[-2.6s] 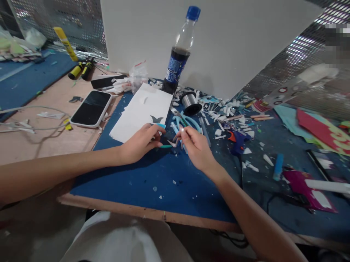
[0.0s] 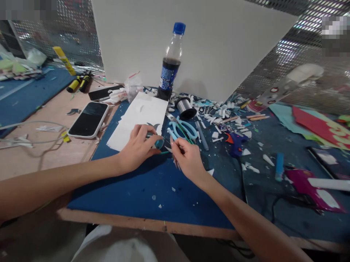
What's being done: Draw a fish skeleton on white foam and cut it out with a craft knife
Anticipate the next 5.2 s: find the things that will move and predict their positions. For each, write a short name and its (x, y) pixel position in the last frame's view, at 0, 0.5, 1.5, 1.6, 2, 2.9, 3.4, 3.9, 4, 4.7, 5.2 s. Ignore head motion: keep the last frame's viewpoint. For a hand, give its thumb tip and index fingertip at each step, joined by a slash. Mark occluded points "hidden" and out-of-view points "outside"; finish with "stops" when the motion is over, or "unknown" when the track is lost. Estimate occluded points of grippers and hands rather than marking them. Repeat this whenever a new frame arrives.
small white and teal foam fish-head piece: (159, 143) (158, 148) (157, 149) (157, 149) (158, 150) (159, 150) hidden hidden hidden (158, 153) (159, 153)
left hand: (158, 146)/(161, 137) (161, 155)/(159, 143) (163, 153)/(157, 148) (162, 153)/(157, 148) (162, 153)/(157, 150) (160, 153)/(162, 145) (157, 155)/(169, 140) (156, 144)/(167, 139) (156, 143)/(166, 139) (159, 156)/(165, 146) (161, 157)/(160, 144)
right hand: (171, 143)/(176, 156) (167, 150)/(171, 161) (165, 150)/(169, 162) (164, 150)/(168, 162) (165, 150)/(168, 162) (165, 145)/(167, 157) (168, 142)/(170, 154) (166, 143)/(164, 152) (164, 146)/(162, 152) (160, 154)/(159, 158) (165, 154)/(159, 159)

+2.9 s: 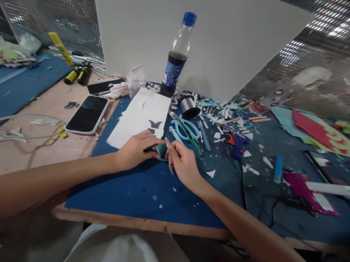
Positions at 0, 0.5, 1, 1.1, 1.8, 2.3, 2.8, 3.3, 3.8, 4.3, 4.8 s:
left hand: (163, 153)/(165, 144) (160, 154)/(173, 140) (159, 143)/(170, 139) (159, 143)/(170, 138) (162, 157)/(168, 145) (164, 157)/(162, 143) (163, 158)/(163, 147) (161, 155)/(168, 144) (164, 154)/(166, 145) (161, 152)/(165, 147) (161, 152)/(167, 145)
right hand: (168, 145)/(170, 157) (172, 141)/(173, 154) (170, 143)/(166, 152) (167, 146)/(165, 151) (162, 153)/(161, 157) (167, 154)/(161, 158) (167, 155)/(164, 159) (166, 154)/(166, 161) (164, 154)/(166, 163) (163, 153)/(162, 160) (163, 153)/(161, 159)

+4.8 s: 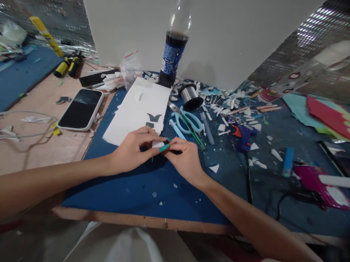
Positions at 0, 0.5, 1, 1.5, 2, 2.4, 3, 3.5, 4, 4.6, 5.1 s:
small white and teal foam fish-head piece: (158, 145) (158, 145) (156, 145) (156, 146) (158, 145) (157, 146) (158, 146) (152, 138) (150, 137) (152, 138) (152, 140)
left hand: (160, 147)/(166, 140) (165, 148)/(167, 140) (164, 147)/(166, 142) (165, 147)/(166, 144) (165, 148)/(169, 138) (164, 149)/(168, 141) (163, 150)/(168, 135) (152, 130)/(162, 128) (146, 122)/(158, 132) (149, 122)/(158, 134) (153, 124)/(159, 136)
right hand: (162, 148)/(160, 154) (163, 149)/(163, 156) (162, 149)/(161, 154) (162, 149)/(163, 157) (163, 149)/(161, 155) (162, 150)/(159, 155) (169, 144)/(157, 147) (167, 143)/(166, 147) (180, 136)/(180, 141) (181, 131)/(179, 136) (175, 138)/(175, 129)

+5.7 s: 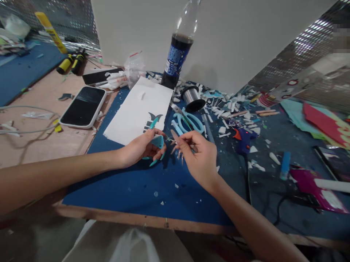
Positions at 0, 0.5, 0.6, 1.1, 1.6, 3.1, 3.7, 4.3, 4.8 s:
left hand: (158, 127)/(164, 137) (157, 126)/(165, 138) (157, 126)/(165, 138) (160, 129)/(167, 143) (164, 133)/(166, 147) (152, 136)/(165, 140) (163, 137)/(170, 147) (158, 137)/(172, 134) (159, 139)/(176, 136)
right hand: (178, 139)/(178, 145) (175, 141)/(174, 148) (174, 141)/(173, 148) (170, 146)/(168, 152) (168, 148)/(167, 153) (165, 141)/(169, 151) (172, 141)/(174, 150) (170, 151)/(172, 158) (173, 144)/(176, 158)

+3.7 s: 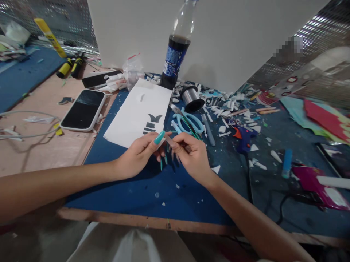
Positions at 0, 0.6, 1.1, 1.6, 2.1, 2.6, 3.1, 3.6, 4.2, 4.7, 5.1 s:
left hand: (162, 138)/(170, 147) (158, 139)/(171, 135) (159, 140)/(176, 137) (161, 142)/(175, 138) (159, 143)/(171, 126) (167, 161)/(167, 136) (162, 148)/(166, 136) (161, 138)/(173, 138) (161, 137)/(174, 132) (164, 139)/(177, 136) (166, 142)/(177, 139)
right hand: (171, 142)/(174, 151) (170, 151)/(172, 159) (172, 145)/(176, 159) (171, 143)/(172, 155) (172, 146)/(176, 160) (173, 148)/(175, 158) (174, 146)/(175, 155) (177, 146)/(177, 157) (173, 143)/(175, 156) (172, 142)/(173, 156) (170, 142)/(171, 158)

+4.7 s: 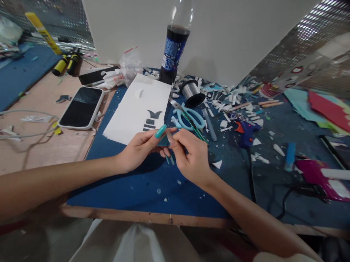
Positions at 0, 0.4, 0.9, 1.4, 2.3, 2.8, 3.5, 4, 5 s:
small white and teal foam fish-head piece: (164, 142) (164, 143) (165, 143) (160, 138) (159, 136) (161, 140) hidden hidden (160, 136)
left hand: (164, 135)/(177, 131) (166, 138)/(178, 134) (167, 147)/(168, 132) (163, 142)/(169, 127) (163, 143)/(167, 123) (164, 146)/(167, 133) (164, 146)/(168, 136) (164, 148)/(167, 138) (167, 148)/(161, 130)
right hand: (173, 138)/(174, 152) (171, 138)/(172, 154) (172, 137)/(174, 150) (177, 134)/(182, 149) (172, 144)/(163, 140) (172, 148)/(165, 143) (169, 151)/(167, 153) (168, 152)/(169, 160) (170, 143)/(162, 136)

